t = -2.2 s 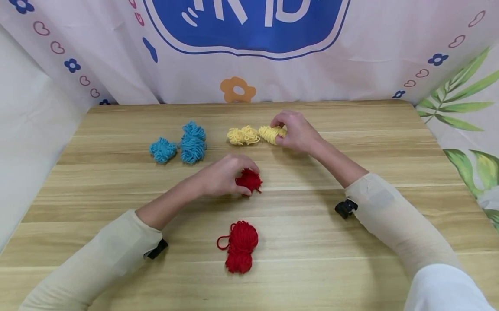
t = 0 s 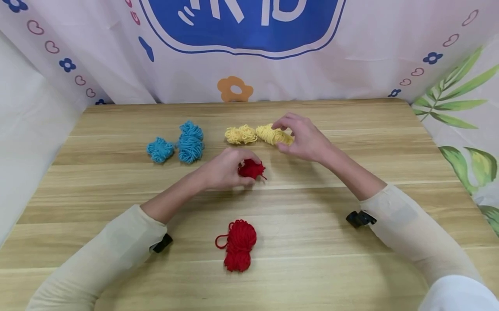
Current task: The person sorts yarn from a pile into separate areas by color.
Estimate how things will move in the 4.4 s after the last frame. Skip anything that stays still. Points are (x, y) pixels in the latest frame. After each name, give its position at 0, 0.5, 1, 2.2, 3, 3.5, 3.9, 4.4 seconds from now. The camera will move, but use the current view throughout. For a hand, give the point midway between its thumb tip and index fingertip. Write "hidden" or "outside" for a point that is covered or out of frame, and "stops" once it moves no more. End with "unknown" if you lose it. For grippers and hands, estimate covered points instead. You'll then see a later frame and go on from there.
small red yarn bundle: (250, 169) (253, 165) (256, 161) (254, 156) (257, 159) (257, 163) (260, 164) (265, 164)
left hand: (251, 174) (253, 170) (256, 165) (252, 159) (254, 163) (255, 166) (257, 168) (262, 167)
right hand: (268, 138) (269, 144) (269, 149) (277, 172) (264, 195) (249, 217) (244, 221) (238, 228)

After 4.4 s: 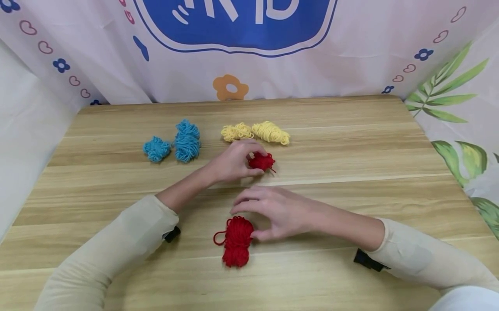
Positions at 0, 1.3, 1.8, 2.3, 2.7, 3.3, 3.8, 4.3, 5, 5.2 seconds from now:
large red yarn bundle: (237, 242) (237, 242) (237, 242) (238, 242) (239, 242) (245, 240) (252, 232) (265, 216) (274, 202) (277, 199)
right hand: (235, 224) (233, 230) (234, 235) (236, 235) (237, 234) (244, 232) (252, 224) (265, 210) (275, 197) (277, 194)

